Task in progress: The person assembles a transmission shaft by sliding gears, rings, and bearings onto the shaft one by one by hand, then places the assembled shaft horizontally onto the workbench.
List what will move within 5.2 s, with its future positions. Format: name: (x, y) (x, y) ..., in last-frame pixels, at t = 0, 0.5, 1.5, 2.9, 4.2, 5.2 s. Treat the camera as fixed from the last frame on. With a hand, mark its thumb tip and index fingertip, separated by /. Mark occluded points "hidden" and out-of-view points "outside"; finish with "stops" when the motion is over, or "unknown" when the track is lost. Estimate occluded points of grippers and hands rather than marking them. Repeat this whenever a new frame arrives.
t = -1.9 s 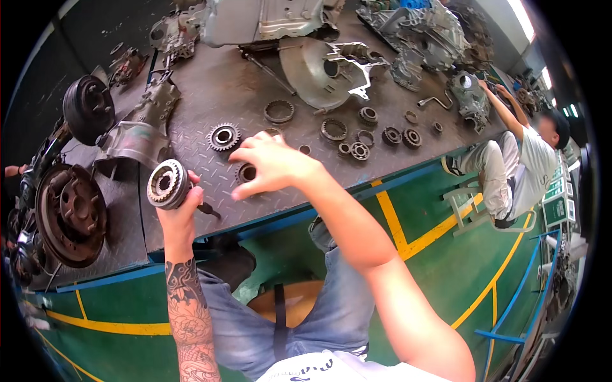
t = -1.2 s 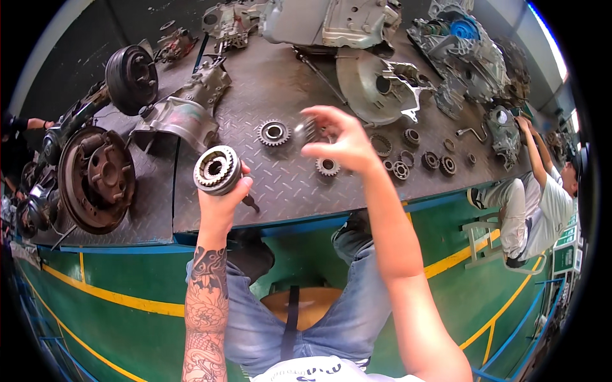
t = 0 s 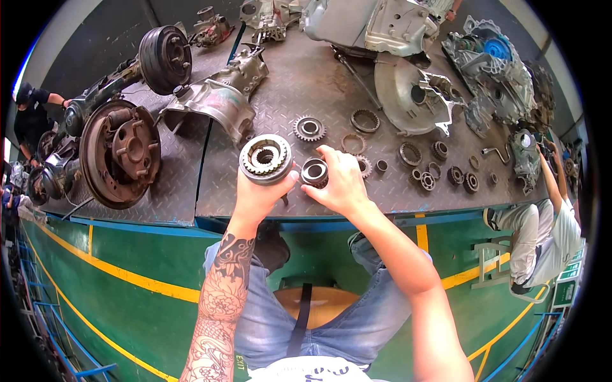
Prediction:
synchronizer hub on short shaft: (266, 159) (270, 158) (286, 162) (275, 156) (285, 165) (284, 163)
silver helical gear: (361, 167) (361, 169) (213, 152) (217, 157) (195, 179) (199, 178)
left hand: (293, 176)/(282, 151) (298, 174)/(287, 153) (312, 177)/(298, 148) (301, 165)/(288, 138) (311, 169)/(296, 141) (309, 169)/(293, 140)
right hand: (309, 186)/(320, 150) (362, 183)/(351, 155) (304, 153)/(298, 102) (297, 156)/(294, 93) (286, 162)/(302, 101) (289, 161)/(298, 103)

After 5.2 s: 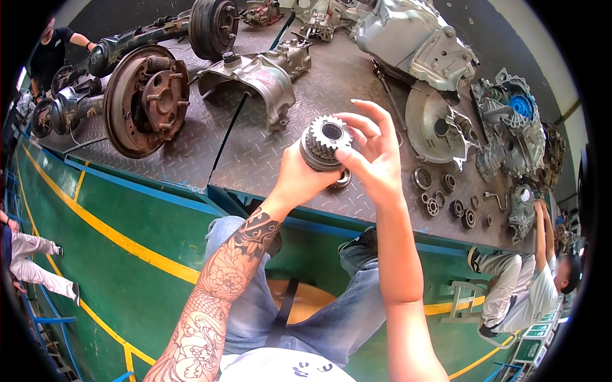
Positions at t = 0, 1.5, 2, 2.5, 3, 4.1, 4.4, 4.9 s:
synchronizer hub on short shaft: (320, 155) (322, 156) (325, 156) (329, 155) (325, 157) (316, 174) (317, 159) (327, 158)
silver helical gear: (329, 135) (331, 138) (334, 140) (333, 138) (333, 138) (324, 158) (326, 141) (334, 140)
long splined shaft: (388, 93) (388, 93) (388, 93) (388, 93) (388, 93) (387, 89) (391, 94) (429, 124)
left hand: (343, 167)/(334, 137) (344, 167)/(336, 141) (348, 169)/(339, 143) (345, 160)/(335, 139) (344, 164)/(337, 139) (340, 177)/(330, 154) (339, 166)/(325, 139) (346, 162)/(331, 138)
right hand: (337, 153)/(355, 105) (319, 175)/(346, 107) (323, 173)/(353, 106) (309, 161)/(358, 113) (313, 173)/(344, 111) (389, 100)/(394, 94) (396, 109)/(403, 102) (501, 150)/(494, 120)

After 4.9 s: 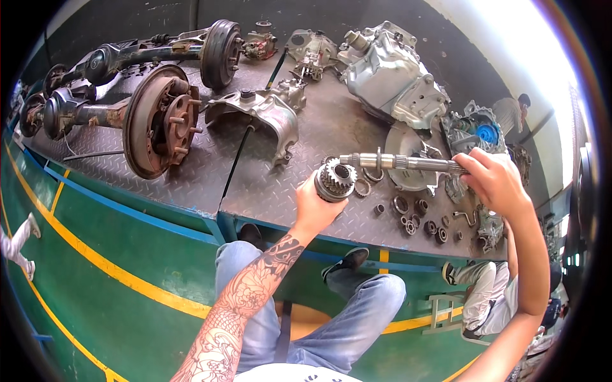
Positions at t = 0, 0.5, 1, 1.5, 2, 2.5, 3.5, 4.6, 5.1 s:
silver helical gear: (338, 176) (350, 185) (338, 183) (334, 176) (337, 176) (345, 176) (345, 184) (340, 186) (340, 178)
long splined shaft: (411, 162) (423, 151) (376, 120) (366, 128) (373, 128) (381, 140) (373, 146) (365, 156) (369, 145)
right hand: (467, 179)/(462, 159) (479, 136)/(466, 122) (410, 111)/(398, 93) (403, 116)/(413, 106) (423, 117)/(400, 100) (419, 124)/(428, 109) (402, 130)/(409, 107) (388, 131)/(399, 118) (371, 119)/(373, 97)

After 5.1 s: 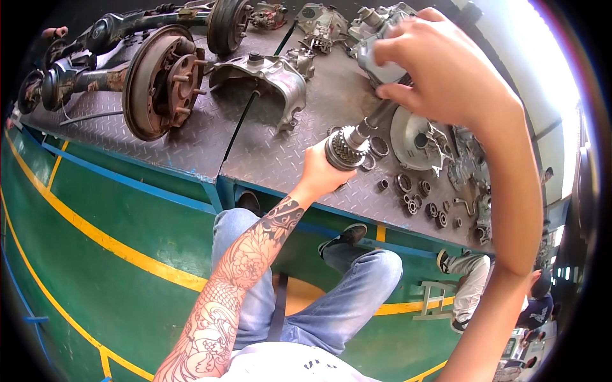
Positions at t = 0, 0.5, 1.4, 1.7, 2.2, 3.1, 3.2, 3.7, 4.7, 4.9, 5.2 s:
synchronizer hub on short shaft: (340, 157) (331, 156) (311, 158) (312, 156) (325, 157) (299, 141) (292, 137) (292, 136) (343, 164) (329, 161) (330, 163)
silver helical gear: (348, 146) (336, 145) (313, 145) (313, 144) (328, 146) (299, 129) (293, 126) (292, 127) (328, 148) (336, 153) (334, 152)
long splined shaft: (390, 103) (379, 75) (304, 55) (301, 51) (360, 49) (297, 50) (290, 59) (295, 40) (389, 77) (388, 75) (369, 82)
small bearing sleeve: (382, 184) (382, 184) (382, 184) (384, 185) (436, 133) outside outside (368, 86) (378, 144) (363, 136) (342, 140)
left hand: (356, 168)/(351, 140) (346, 168)/(345, 145) (331, 170)/(328, 147) (331, 168)/(328, 149) (342, 166)/(335, 145) (316, 150)/(306, 126) (313, 146)/(305, 125) (319, 145)/(312, 123) (362, 170)/(353, 155) (356, 168)/(347, 144) (352, 168)/(342, 144)
right hand: (390, 83)/(393, 61) (375, 114)/(366, 84) (384, 186)/(384, 173) (381, 193)/(381, 177) (435, 136)/(431, 125) outside outside (359, 90)/(357, 76) (359, 158)/(360, 128) (362, 154)/(353, 127) (378, 143)/(371, 117)

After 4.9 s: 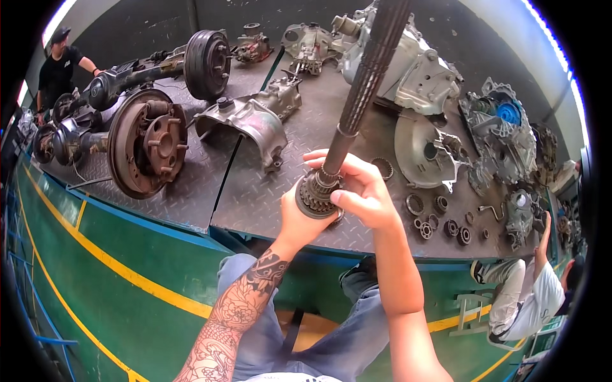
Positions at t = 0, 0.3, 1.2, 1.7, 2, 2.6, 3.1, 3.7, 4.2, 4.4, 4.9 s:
synchronizer hub on short shaft: (313, 202) (315, 204) (325, 198) (327, 195) (328, 193) (321, 189) (322, 191) (321, 191) (324, 195) (325, 195) (313, 195)
dark gear with cone collar: (338, 215) (338, 215) (395, 168) outside (357, 69) (324, 159) (320, 164) (327, 166) (332, 167) (334, 167) (317, 171)
silver helical gear: (319, 192) (318, 191) (331, 186) (332, 183) (333, 182) (329, 176) (329, 178) (329, 174) (329, 177) (329, 176) (325, 182)
long splined shaft: (363, 91) (344, 105) (391, 81) (394, 81) (390, 74) (374, 64) (379, 71) (391, 73) (401, 77) (405, 77) (369, 72)
small bearing sleeve: (326, 178) (323, 178) (337, 174) (340, 171) (340, 169) hidden hidden hidden hidden hidden hidden
left hand: (344, 206)/(331, 180) (340, 206)/(326, 181) (344, 205)/(333, 178) (347, 203)/(335, 177) (347, 198)/(336, 173) (342, 194)/(329, 172) (345, 196)/(332, 175) (347, 193)/(333, 177) (349, 197)/(333, 180) (349, 199)/(335, 181) (342, 199)/(329, 174)
right hand: (332, 197)/(319, 167) (359, 176)/(351, 145) (420, 162)/(401, 139) unknown

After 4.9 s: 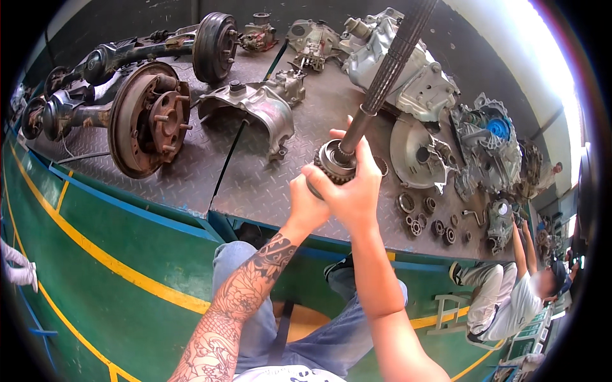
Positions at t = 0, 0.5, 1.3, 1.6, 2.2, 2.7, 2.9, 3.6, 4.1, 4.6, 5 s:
synchronizer hub on short shaft: (319, 185) (323, 187) (334, 188) (331, 189) (328, 187) (328, 189) (327, 188) (319, 187) (311, 191) (310, 195) (320, 193)
dark gear with cone collar: (338, 160) (333, 161) (352, 168) (346, 166) (339, 163) (340, 165) (341, 164) (324, 161) (308, 165) (309, 169) (323, 164)
silver helical gear: (332, 173) (327, 177) (341, 180) (337, 180) (334, 177) (332, 180) (332, 178) (321, 177) (310, 181) (310, 185) (321, 182)
long splined shaft: (385, 76) (358, 85) (418, 93) (409, 83) (396, 75) (391, 85) (389, 82) (341, 84) (300, 72) (304, 86) (334, 89)
thin brass synchronizer ring: (368, 185) (368, 185) (435, 129) (498, 21) (350, 148) (354, 159) (352, 158) (326, 154) (307, 157) (308, 161) (325, 158)
left hand: (348, 190)/(336, 166) (343, 192)/(335, 173) (352, 198)/(343, 175) (351, 197)/(343, 173) (349, 195)/(341, 170) (350, 193)/(340, 168) (350, 192)/(341, 167) (342, 194)/(334, 174) (329, 190)/(321, 170) (332, 196)/(320, 172) (345, 195)/(336, 175)
right hand: (309, 174)/(340, 130) (382, 182)/(388, 167) (456, 137)/(434, 110) (534, 53)/(488, 13) (362, 160)/(362, 119) (349, 171)/(349, 135) (344, 176)/(353, 132) (403, 159)/(412, 145) (329, 179)/(341, 146) (364, 167)/(383, 146) (365, 175)/(383, 154)

